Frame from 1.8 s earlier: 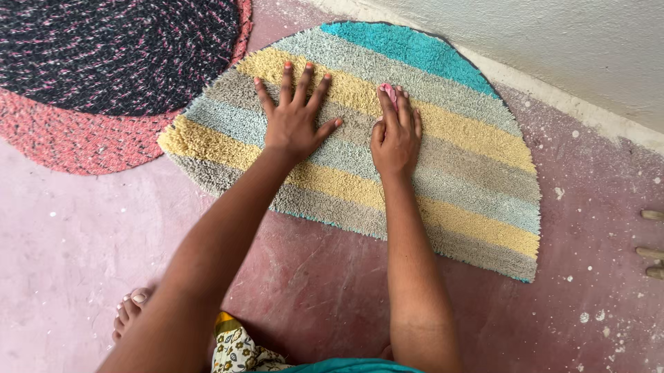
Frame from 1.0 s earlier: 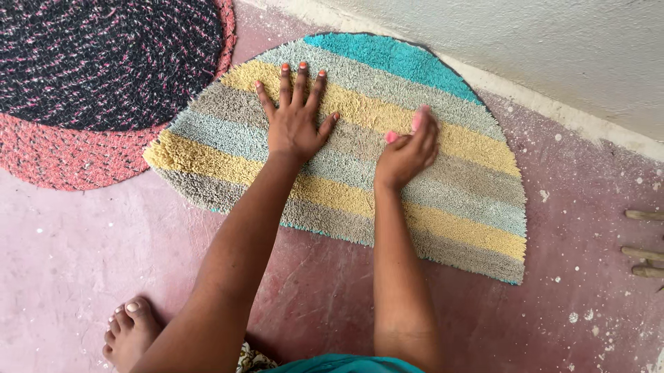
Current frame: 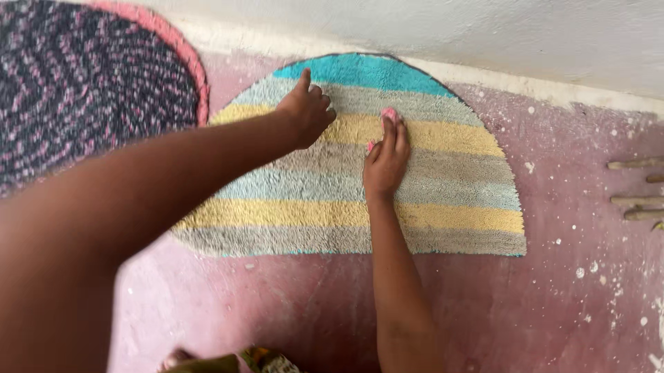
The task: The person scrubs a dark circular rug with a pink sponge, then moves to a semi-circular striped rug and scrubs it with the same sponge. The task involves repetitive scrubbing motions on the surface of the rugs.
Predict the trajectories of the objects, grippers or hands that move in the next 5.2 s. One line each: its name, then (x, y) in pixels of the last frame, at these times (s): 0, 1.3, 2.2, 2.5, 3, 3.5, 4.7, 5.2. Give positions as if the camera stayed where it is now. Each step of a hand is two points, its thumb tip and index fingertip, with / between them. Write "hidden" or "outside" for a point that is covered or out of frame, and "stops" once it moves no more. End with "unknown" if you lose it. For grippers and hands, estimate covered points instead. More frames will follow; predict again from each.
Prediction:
pink sponge: (387, 120) (428, 78) (442, 90) (367, 81) (438, 98) (423, 98) (428, 99) (365, 85)
left hand: (315, 134)/(328, 111) (298, 106)/(345, 74) (301, 106)/(343, 73) (301, 102)/(344, 70) (293, 99)/(340, 72) (299, 97)/(341, 72) (293, 93)/(341, 72) (302, 97)/(344, 69)
right hand: (382, 140)/(389, 116) (422, 93)/(424, 71) (439, 101)/(445, 89) (348, 75)/(350, 69) (436, 108)/(427, 96) (424, 111)/(423, 91) (429, 91)/(427, 91) (362, 91)/(355, 88)

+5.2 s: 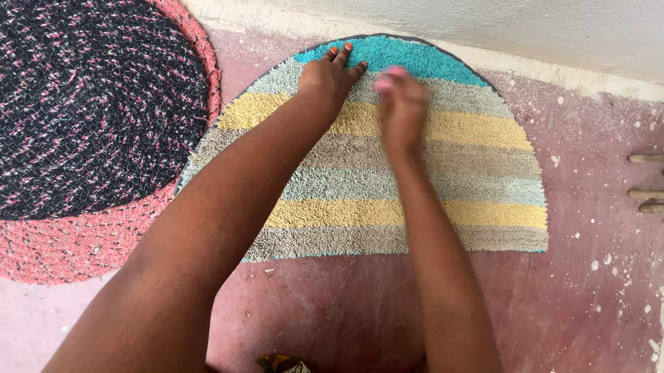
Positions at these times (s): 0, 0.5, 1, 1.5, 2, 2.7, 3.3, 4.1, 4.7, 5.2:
pink sponge: (390, 79) (482, 101) (379, 58) (499, 103) (360, 79) (462, 120) (438, 115) (367, 90) (448, 57) (394, 59)
left hand: (321, 92)/(365, 61) (313, 91)/(358, 60) (316, 93)/(361, 60) (313, 100)/(360, 61) (312, 99)/(359, 60) (325, 133)/(358, 61) (332, 128)/(355, 69) (328, 118)/(348, 65) (308, 99)/(354, 64) (326, 128)/(355, 60)
right hand: (387, 86)/(379, 83) (488, 95)/(485, 104) (377, 50)/(371, 57) (496, 103)/(493, 100) (356, 92)/(357, 82) (467, 117)/(465, 115) (440, 119)/(435, 113) (379, 108)/(366, 95) (453, 61)/(455, 52) (392, 63)/(389, 64)

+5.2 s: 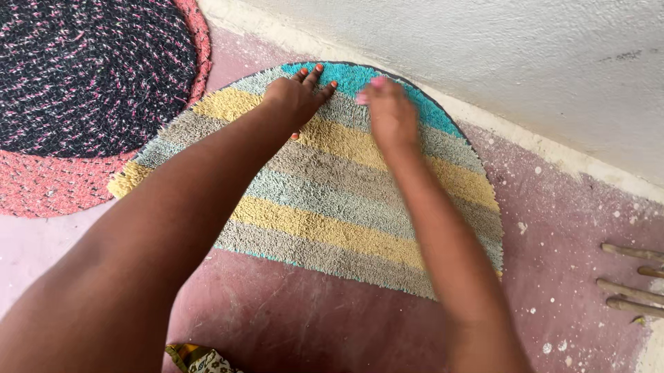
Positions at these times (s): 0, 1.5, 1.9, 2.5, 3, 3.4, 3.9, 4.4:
pink sponge: (370, 90) (427, 110) (336, 82) (409, 98) (423, 112) (416, 111) (382, 101) (408, 114)
left hand: (294, 139)/(336, 83) (308, 120)/(333, 80) (305, 121)/(334, 81) (306, 118)/(336, 77) (308, 111)/(338, 75) (313, 108)/(338, 76) (305, 116)/(335, 82) (303, 119)/(336, 80)
right hand: (366, 92)/(367, 94) (427, 113)/(430, 106) (348, 83)/(346, 83) (412, 92)/(411, 96) (435, 114)/(427, 106) (423, 110)/(418, 114) (380, 90)/(373, 99) (410, 115)/(409, 116)

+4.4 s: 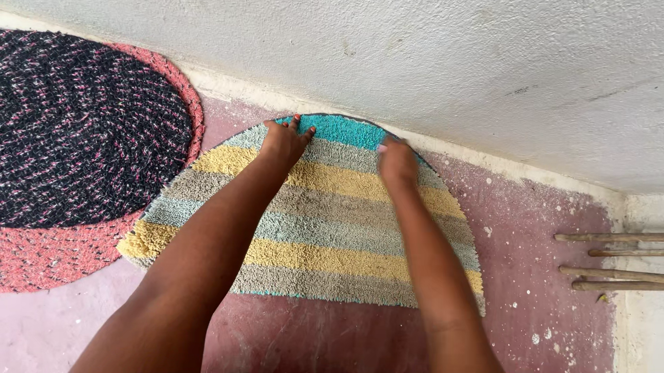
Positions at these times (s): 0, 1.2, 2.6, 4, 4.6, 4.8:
pink sponge: (383, 147) (330, 150) (379, 173) (322, 175) (380, 195) (383, 194)
left hand: (289, 163)/(315, 126) (301, 159)/(313, 131) (278, 182)/(297, 157) (271, 180)/(290, 153) (273, 176)/(291, 146) (281, 173)/(298, 144)
right hand: (385, 148)/(383, 148) (333, 152)/(329, 151) (381, 169)/(382, 175) (324, 179)/(323, 173) (380, 213)/(379, 191) (383, 214)/(382, 189)

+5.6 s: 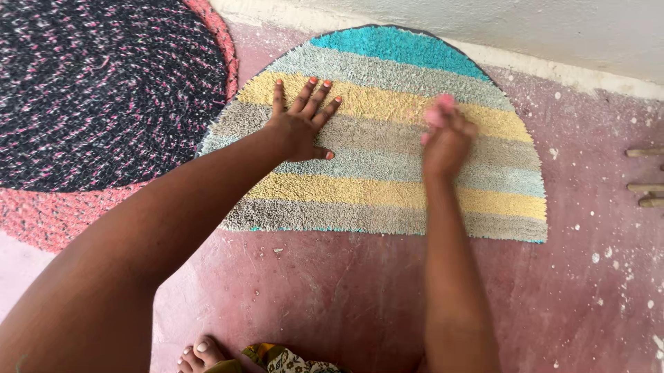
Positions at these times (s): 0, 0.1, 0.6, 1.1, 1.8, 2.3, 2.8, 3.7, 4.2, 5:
pink sponge: (439, 112) (459, 132) (380, 98) (370, 100) (473, 152) (346, 113) (468, 152) (483, 144) (350, 89) (474, 139)
left hand: (335, 158)/(339, 100) (336, 157)/(340, 100) (336, 157)/(342, 98) (333, 158)/(339, 99) (336, 156)/(343, 97) (336, 157)/(341, 99) (334, 159)/(341, 99) (334, 158)/(342, 97) (330, 159)/(335, 99) (400, 165)/(407, 114)
right hand: (444, 116)/(434, 113) (464, 124)/(457, 122) (379, 123)/(377, 106) (354, 112)/(360, 96) (465, 152)/(466, 141) (356, 127)/(344, 109) (461, 150)/(459, 140) (487, 141)/(483, 131) (350, 115)/(338, 98) (463, 145)/(460, 133)

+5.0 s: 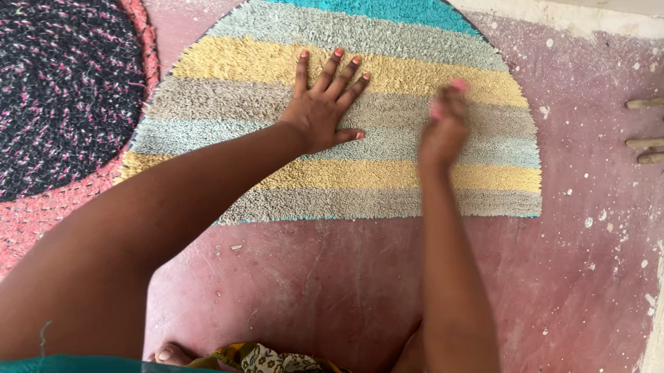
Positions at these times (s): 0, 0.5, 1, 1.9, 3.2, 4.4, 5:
pink sponge: (449, 97) (456, 92) (423, 93) (424, 97) (325, 68) (356, 91) (382, 111)
left hand: (365, 135)/(368, 77) (362, 134)/(365, 76) (351, 136)/(362, 81) (332, 136)/(336, 71) (313, 133)/(300, 50) (316, 135)/(302, 51) (314, 127)/(299, 66)
right hand: (438, 104)/(434, 91) (457, 97)/(453, 86) (417, 108)/(413, 89) (419, 112)/(412, 94) (343, 91)/(323, 71) (363, 96)/(352, 74) (378, 121)/(373, 101)

